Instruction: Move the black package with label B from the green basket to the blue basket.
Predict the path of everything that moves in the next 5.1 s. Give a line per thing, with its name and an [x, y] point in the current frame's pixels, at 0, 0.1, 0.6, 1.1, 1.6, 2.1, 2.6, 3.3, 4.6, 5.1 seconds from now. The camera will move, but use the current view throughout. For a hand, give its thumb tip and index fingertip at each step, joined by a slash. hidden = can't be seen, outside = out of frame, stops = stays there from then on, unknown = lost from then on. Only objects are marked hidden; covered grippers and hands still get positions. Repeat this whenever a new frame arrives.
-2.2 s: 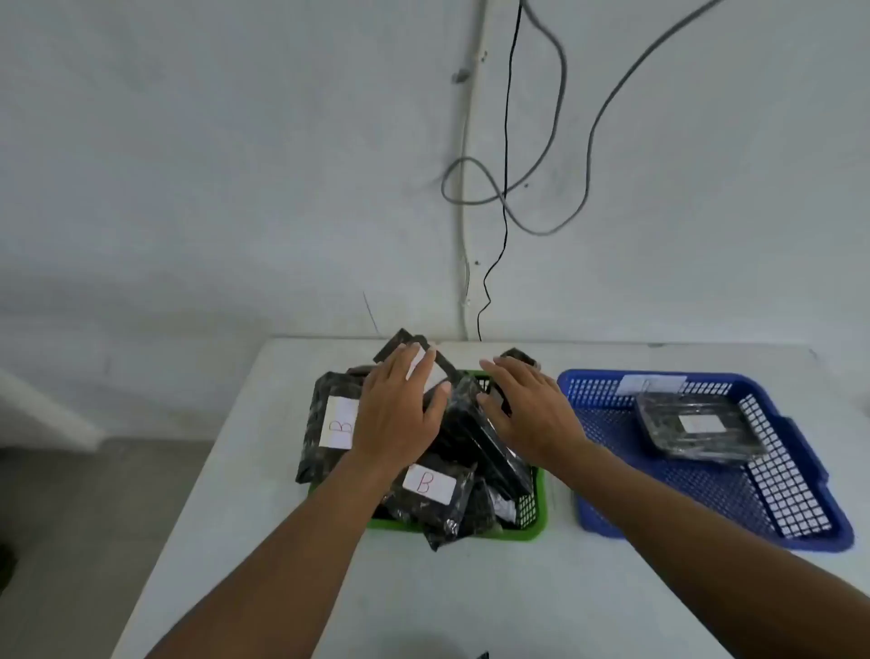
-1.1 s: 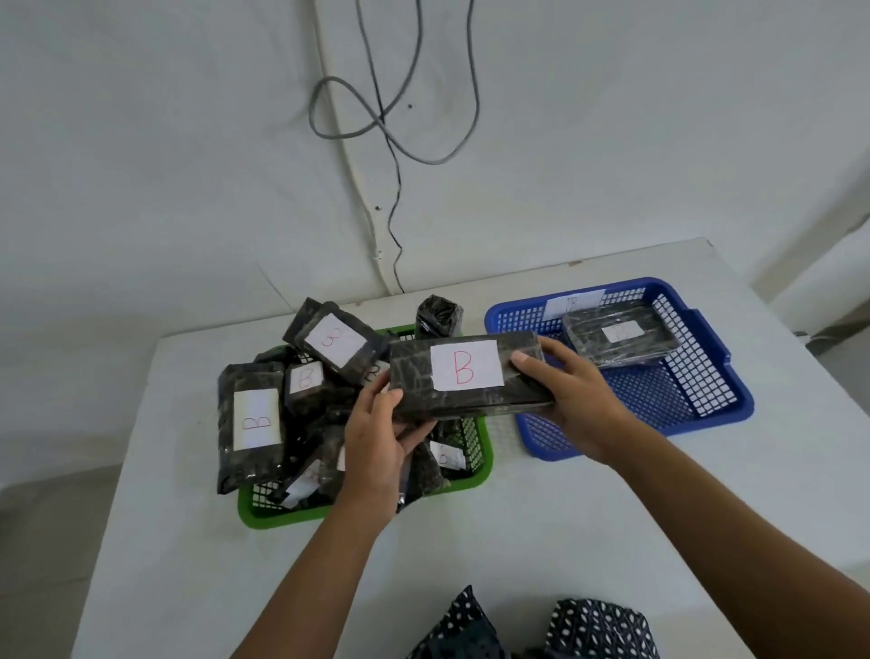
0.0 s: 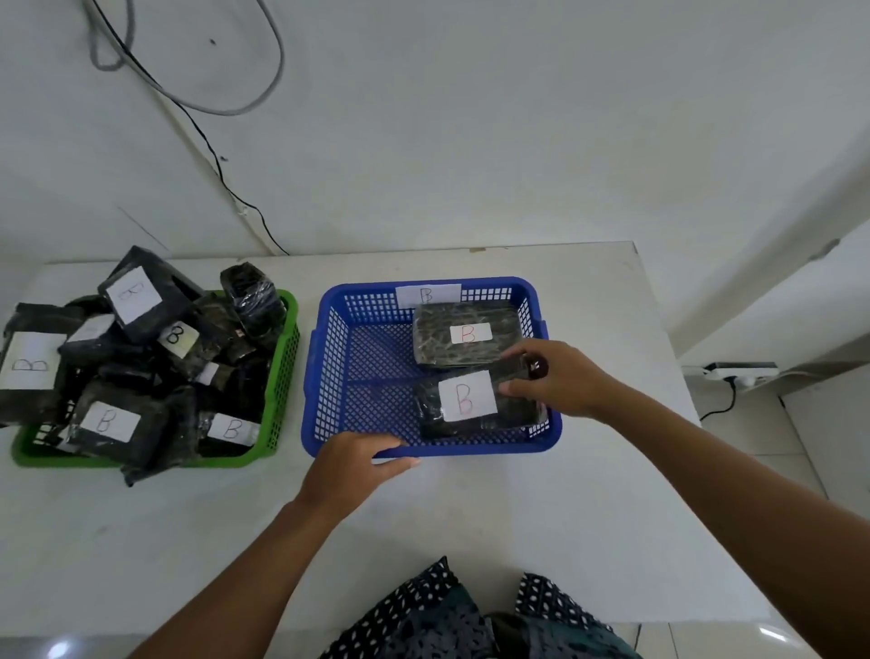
long flat black box with white B label: [474, 398] [476, 404] [462, 413] [455, 404] stops
squarish black package with large white B label: [143, 296] [143, 296] [143, 296] [143, 296] [143, 296] [143, 296] [124, 286] [150, 297] [370, 423] [369, 422]
left hand: [416, 455]/[396, 458] [418, 455]/[399, 455] [415, 455]/[398, 447] [319, 395]/[307, 371] [164, 318]/[152, 285] [164, 312]/[161, 286] [149, 314]/[138, 275] [109, 280]/[111, 268] [335, 460]/[336, 442] [311, 416]/[295, 388]
right hand: [500, 390]/[500, 361] [498, 394]/[498, 368] [485, 420]/[489, 380] [402, 377]/[410, 344] [213, 297]/[233, 257] [227, 287]/[243, 251] [190, 264]/[206, 243] [157, 268]/[149, 260] [385, 409]/[374, 393] [385, 404]/[370, 387]

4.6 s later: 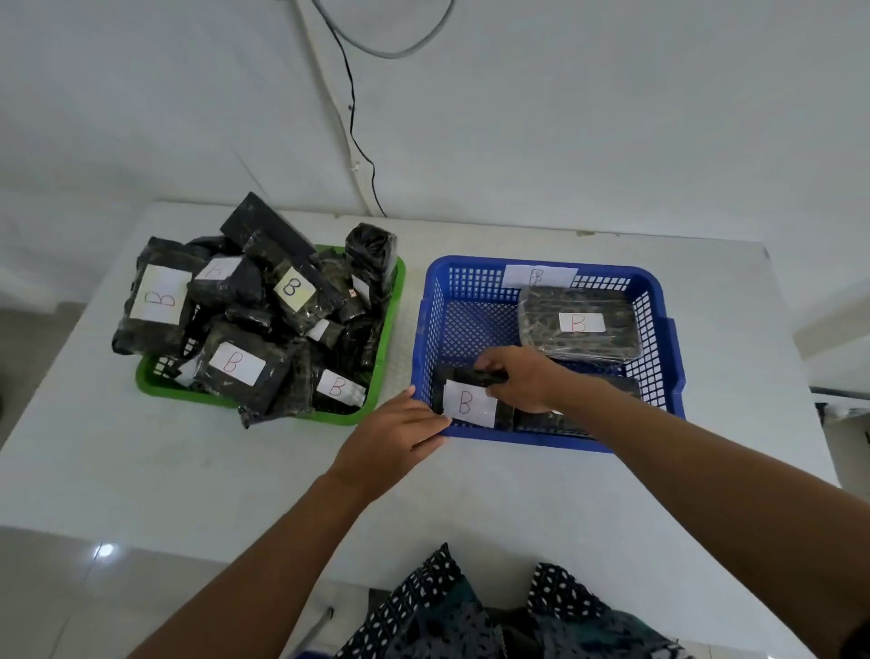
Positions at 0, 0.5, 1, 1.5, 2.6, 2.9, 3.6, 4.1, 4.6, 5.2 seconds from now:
small flat black package with white B label: [242, 367] [242, 367] [242, 367] [242, 367] [265, 329] [354, 338] [471, 326] [472, 347] stops
left hand: [439, 433]/[441, 415] [422, 385]/[407, 355] [418, 384]/[405, 364] [368, 365]/[364, 335] [244, 320]/[246, 295] [336, 321]/[335, 302] [427, 345]/[426, 361] [426, 347]/[432, 362] [426, 346]/[428, 366] [292, 329]/[297, 306]
right hand: [489, 389]/[476, 370] [487, 384]/[470, 363] [481, 403]/[468, 366] [441, 355]/[440, 326] [279, 331]/[293, 303] [371, 322]/[376, 310] [471, 314]/[471, 297] [478, 329]/[466, 315] [466, 344]/[464, 321] [364, 349]/[370, 313]

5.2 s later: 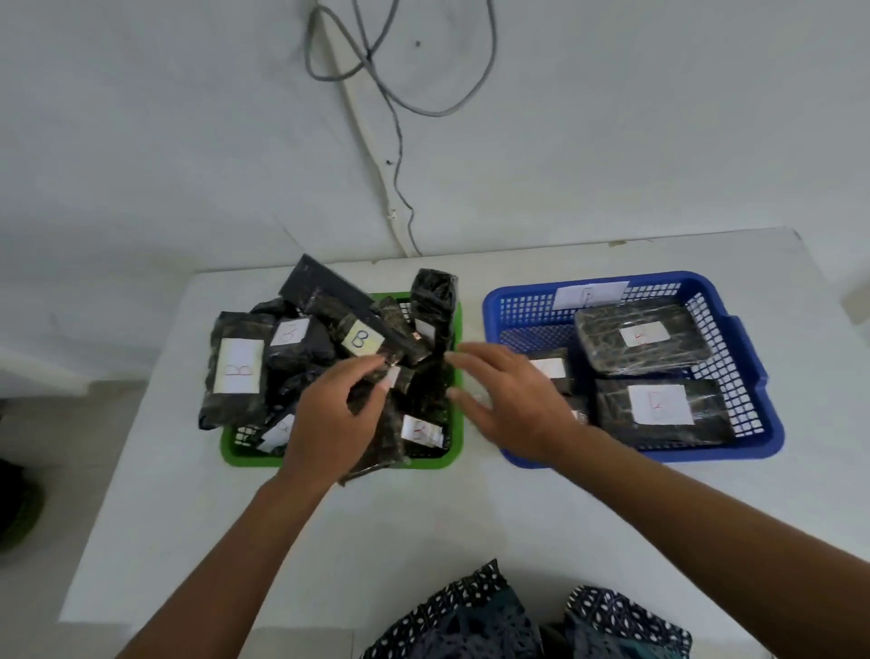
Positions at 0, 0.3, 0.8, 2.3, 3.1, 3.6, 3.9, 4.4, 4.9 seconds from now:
crinkled black pouch with white B label: [377, 438] [369, 435] [356, 410] [554, 415] stops
narrow black package with white B label: [421, 432] [421, 432] [421, 432] [421, 432] [421, 432] [419, 436] [397, 407] [438, 364] [576, 325]
left hand: [383, 382]/[381, 359] [349, 459]/[350, 428] [326, 388]/[327, 372] [497, 364]/[506, 372] [483, 367]/[480, 355] [405, 433]/[395, 419] [367, 414]/[351, 396] [405, 373]/[393, 356] [509, 328]/[496, 307]
right hand: [454, 391]/[452, 355] [384, 479]/[366, 427] [374, 381]/[369, 374] [565, 416]/[576, 371] [546, 405]/[551, 363] [442, 407]/[448, 358] [456, 419]/[462, 365] [486, 350]/[470, 350] [591, 322]/[590, 303]

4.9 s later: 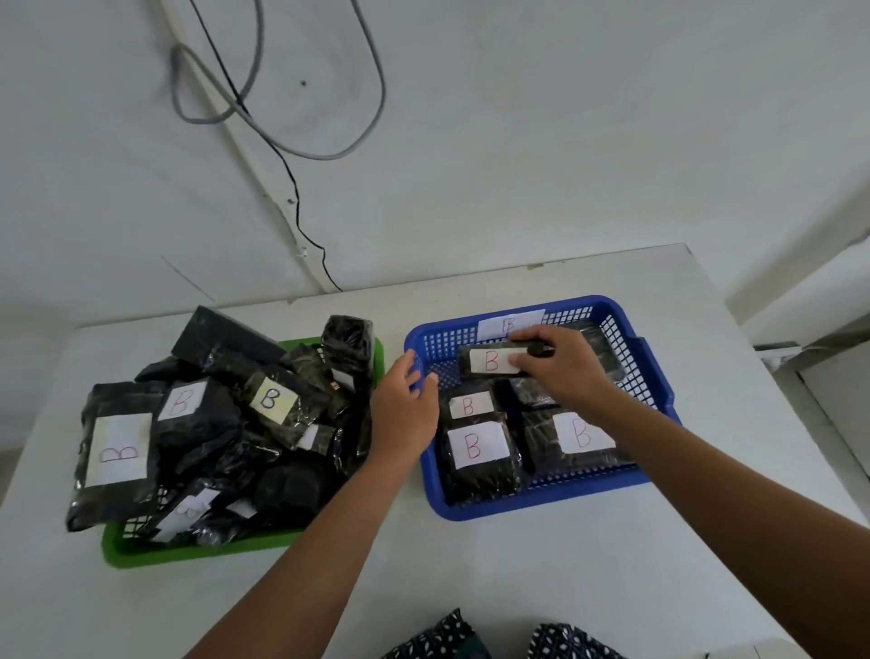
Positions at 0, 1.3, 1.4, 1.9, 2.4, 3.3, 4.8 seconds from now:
narrow black package with white B label: [498, 360] [456, 369] stops
black package with small yellow B label: [277, 404] [277, 404] [277, 404] [277, 404] [277, 399] [306, 363] [482, 468]
left hand: [430, 372]/[416, 349] [416, 374]/[422, 380] [416, 373]/[423, 376] [326, 391]/[330, 377] [288, 405]/[272, 354] [268, 363]/[257, 340] [386, 479]/[377, 450]
right hand: [511, 357]/[508, 338] [475, 375]/[459, 351] [480, 383]/[458, 345] [351, 356]/[352, 311] [323, 356]/[318, 311] [329, 343]/[321, 317] [455, 454]/[450, 420]

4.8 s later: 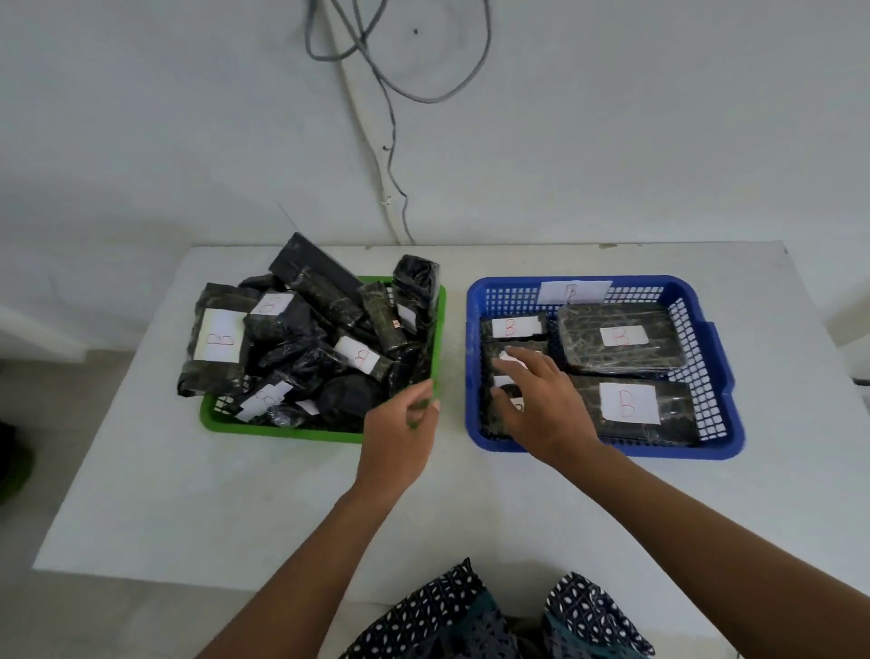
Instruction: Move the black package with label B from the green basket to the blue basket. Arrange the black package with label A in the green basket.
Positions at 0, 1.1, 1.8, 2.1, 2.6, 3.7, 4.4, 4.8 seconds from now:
large black package with yellow-white B label: [219, 338] [196, 323] [362, 351] [513, 375] [559, 328] [579, 321] [615, 310] [620, 310]
left hand: [433, 402]/[428, 378] [171, 333]/[161, 319] [329, 336]/[348, 311] [483, 335]/[484, 317] [476, 342]/[485, 351] [473, 342]/[480, 359] [474, 344]/[482, 358] [405, 338]/[400, 322]
right hand: [499, 395]/[499, 364] [244, 323]/[258, 292] [375, 314]/[385, 294] [543, 365]/[540, 345] [584, 322]/[599, 324] [585, 309]/[587, 299] [600, 335]/[603, 299] [479, 329]/[482, 300]

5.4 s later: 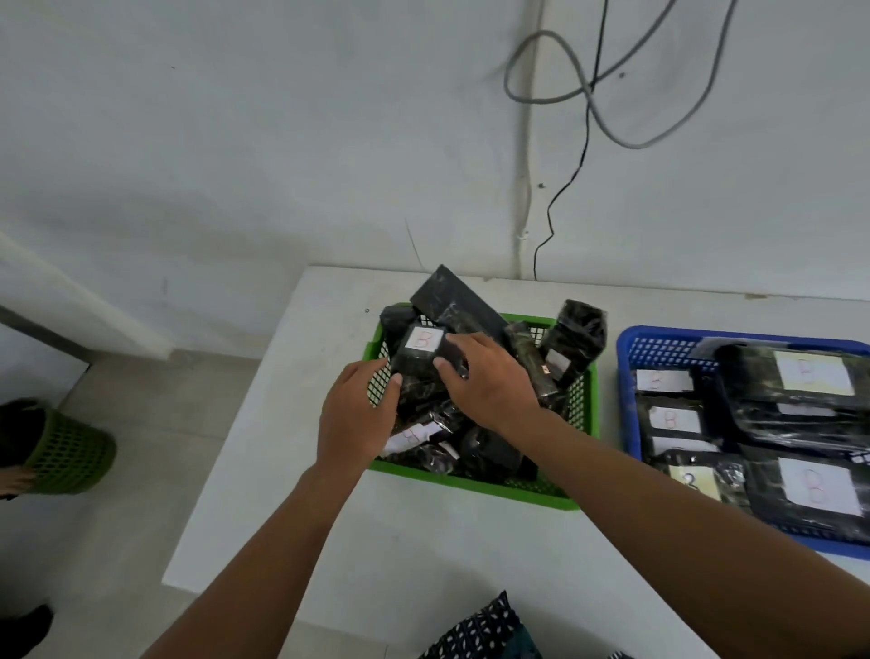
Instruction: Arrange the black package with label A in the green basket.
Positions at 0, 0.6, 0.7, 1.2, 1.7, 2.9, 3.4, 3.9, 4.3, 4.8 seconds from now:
small black block with white B label: [426, 349] [427, 352] [435, 355] [622, 412] [731, 430] [670, 392] stops
black package with white A label: [432, 386] [432, 386] [432, 386] [432, 386] [432, 386] [432, 386] [432, 386] [432, 386] [419, 385] [433, 355]
left hand: [395, 375]/[386, 361] [409, 347]/[409, 336] [416, 352]/[417, 339] [572, 402]/[569, 383] [651, 425]/[619, 388] [641, 420]/[633, 425] [630, 418]/[613, 392] [387, 409]/[378, 382] [360, 397]/[359, 375] [359, 400]/[358, 374]
right hand: [437, 358]/[448, 335] [444, 340]/[454, 324] [447, 338]/[452, 329] [637, 406]/[637, 383] [755, 421]/[753, 390] [707, 471]/[712, 443] [690, 446]/[702, 410] [472, 395]/[476, 372] [421, 392]/[419, 358] [447, 334]/[447, 331]

